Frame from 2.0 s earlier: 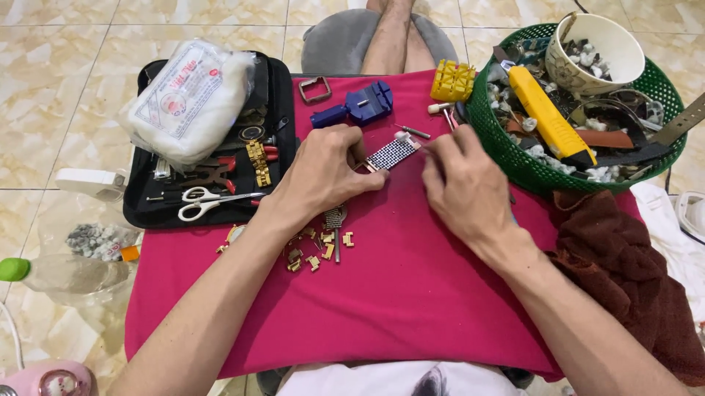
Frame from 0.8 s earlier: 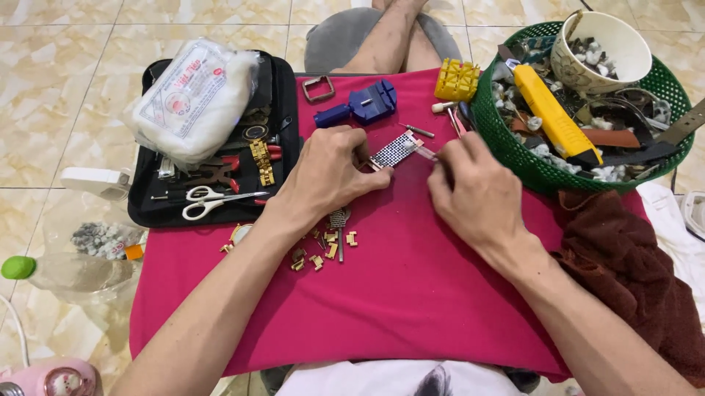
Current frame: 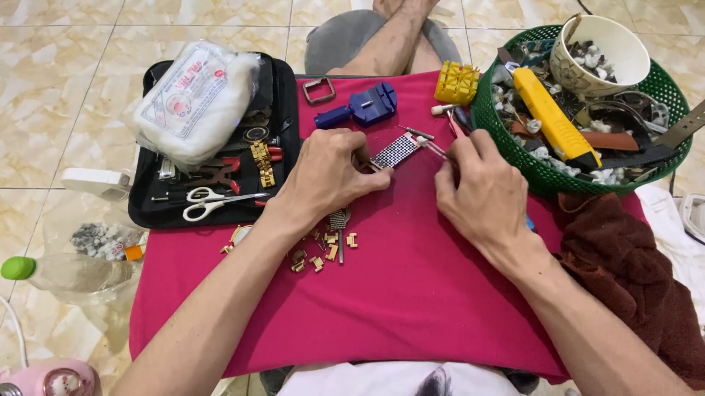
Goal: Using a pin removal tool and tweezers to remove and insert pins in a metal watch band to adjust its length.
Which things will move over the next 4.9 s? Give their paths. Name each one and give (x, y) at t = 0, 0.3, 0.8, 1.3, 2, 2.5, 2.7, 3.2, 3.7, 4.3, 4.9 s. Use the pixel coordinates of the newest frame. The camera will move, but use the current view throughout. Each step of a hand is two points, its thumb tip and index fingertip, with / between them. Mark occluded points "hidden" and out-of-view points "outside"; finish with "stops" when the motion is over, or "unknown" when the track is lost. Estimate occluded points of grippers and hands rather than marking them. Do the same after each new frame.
metal tweezers with cotton wad: (437, 151) (435, 149) (406, 167) (409, 166) (412, 161) (408, 170) (397, 168) (426, 154) (408, 168) (406, 169) (400, 170)
left hand: (391, 174)/(365, 165) (392, 174)/(364, 164) (392, 186)/(361, 159) (385, 183)/(373, 148) (387, 180)/(362, 158) stops
right hand: (447, 165)/(452, 160) (443, 162)/(447, 155) (414, 174)/(416, 170) (415, 172)/(415, 163) (418, 166)/(417, 161) (412, 177)/(414, 171) (402, 173)/(402, 168) (427, 161)/(431, 153) (417, 179)/(420, 171) (412, 179)/(415, 171) (408, 178)/(410, 172)

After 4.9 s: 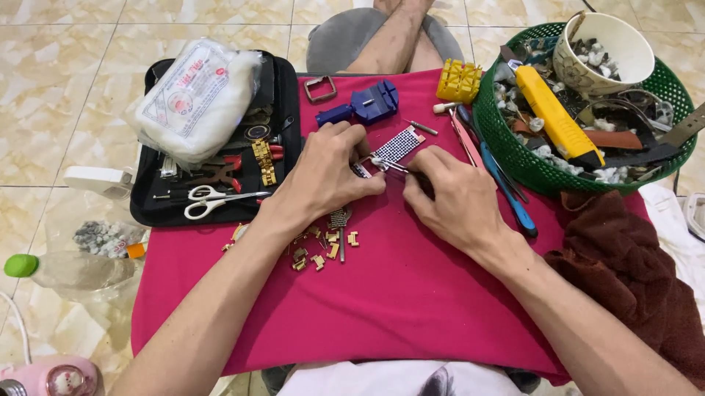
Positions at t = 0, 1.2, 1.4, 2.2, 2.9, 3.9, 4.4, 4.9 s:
metal tweezers with cotton wad: (401, 168) (418, 154) (432, 145) (426, 155) (411, 161) (428, 147) (408, 161) (430, 144)
right hand: (409, 176)/(411, 171) (421, 162)/(424, 157) (435, 155)/(438, 150) (431, 165)/(439, 163) (412, 170)/(415, 162) (434, 162)/(439, 157) (411, 169)/(418, 162) (432, 153)/(439, 149)

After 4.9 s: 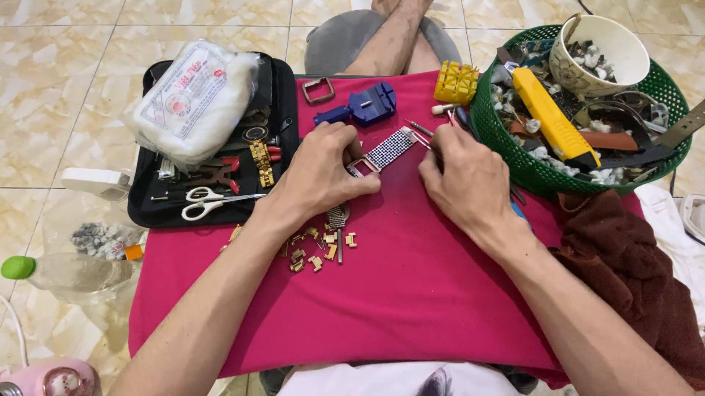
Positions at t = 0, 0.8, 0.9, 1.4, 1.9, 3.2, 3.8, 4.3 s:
silver metal watch band with rectangular case: (373, 161) (374, 159) (374, 159) (376, 157) (374, 161) (369, 174) (385, 187) (392, 176)
metal tweezers with cotton wad: (427, 145) (402, 169) (409, 158) (421, 152) (408, 157) (429, 144) (433, 139) (432, 138)
left hand: (379, 180)/(355, 160) (383, 181)/(357, 159) (382, 179)/(358, 160) (378, 173)/(359, 160) (381, 181)/(359, 159) (344, 143)/(386, 134) (365, 199)/(397, 191) (397, 198)/(395, 157)
right hand: (430, 154)/(436, 150) (399, 174)/(404, 169) (410, 164)/(415, 161) (426, 161)/(434, 159) (411, 163)/(415, 158) (435, 157)/(439, 150) (441, 150)/(442, 146) (439, 149)/(442, 145)

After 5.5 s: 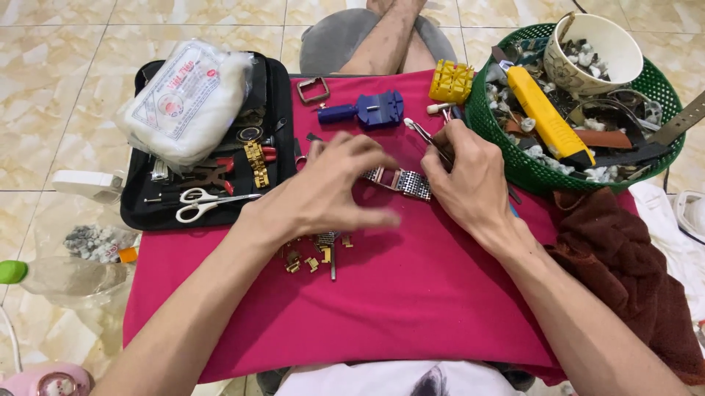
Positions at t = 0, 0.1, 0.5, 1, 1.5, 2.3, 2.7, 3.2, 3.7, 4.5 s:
silver metal watch band with rectangular case: (389, 179) (394, 180) (383, 163) (373, 149) (370, 156) (366, 147) (354, 164) stops
metal tweezers with cotton wad: (426, 137) (427, 137) (427, 135) (426, 138) (406, 156) (430, 140) (415, 149) (410, 155) (410, 154) (395, 162)
left hand: (395, 216)/(389, 172) (386, 233)/(388, 183) (381, 181)/(381, 152) (386, 163)/(372, 136) (379, 171)/(359, 149) (379, 155)/(362, 139) (365, 177)/(346, 155) (372, 175)/(361, 151) (370, 176)/(357, 154) (369, 175)/(341, 152)
right hand: (435, 149)/(437, 145) (434, 149)/(437, 145) (437, 146)/(438, 145) (434, 150)/(434, 145) (413, 165)/(413, 158) (435, 152)/(440, 149) (422, 159)/(425, 154) (415, 163)/(418, 157) (413, 161)/(418, 158) (397, 164)/(398, 162)

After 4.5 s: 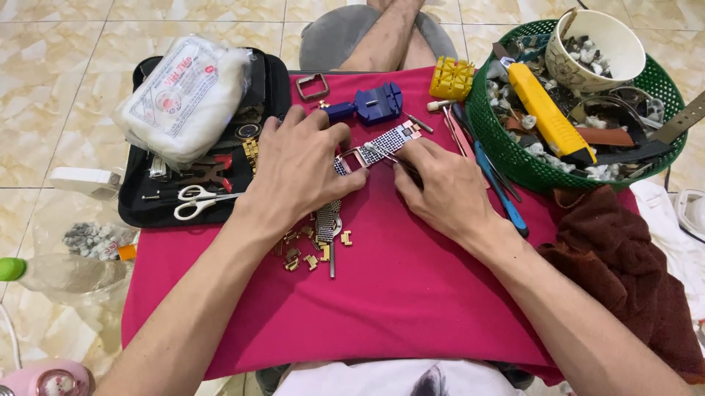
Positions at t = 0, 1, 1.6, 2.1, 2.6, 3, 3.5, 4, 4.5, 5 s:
metal tweezers with cotton wad: (393, 160) (385, 162) (394, 156) (384, 164) (407, 152) (405, 151) (420, 142) (408, 153) (386, 169) (405, 157)
left hand: (367, 173)/(340, 150) (373, 169)/(351, 156) (370, 170)/(351, 152) (373, 172)/(354, 156) (373, 173)/(351, 158) (377, 174)/(350, 161) (377, 175)/(348, 159) stops
right hand: (396, 162)/(397, 160) (392, 171)/(393, 165) (399, 165)/(404, 162) (389, 173)/(394, 168) (410, 161)/(414, 154) (406, 159)/(410, 154) (422, 149)/(427, 145) (406, 158)/(413, 156) (392, 178)/(395, 174) (410, 167)/(417, 162)

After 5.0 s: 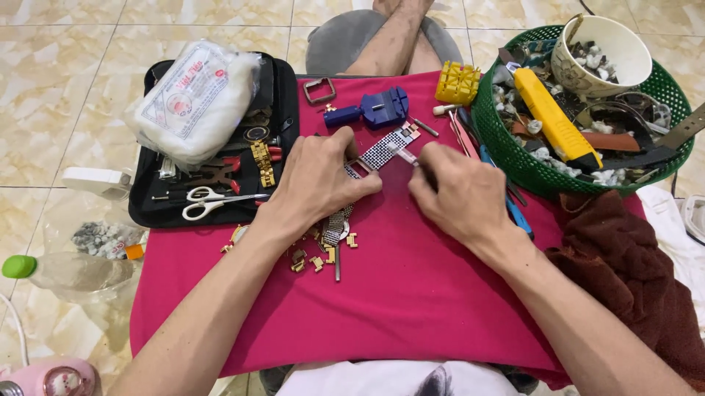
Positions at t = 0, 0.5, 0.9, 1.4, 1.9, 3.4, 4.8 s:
metal tweezers with cotton wad: (411, 160) (396, 173) (399, 169) (423, 150) (396, 176) (419, 149) (392, 165)
right hand: (416, 170)/(423, 165) (403, 183)/(410, 180) (405, 179)/(411, 175) (427, 159)/(434, 156) (399, 186)/(406, 183) (423, 158)/(426, 152) (396, 173)/(398, 170)

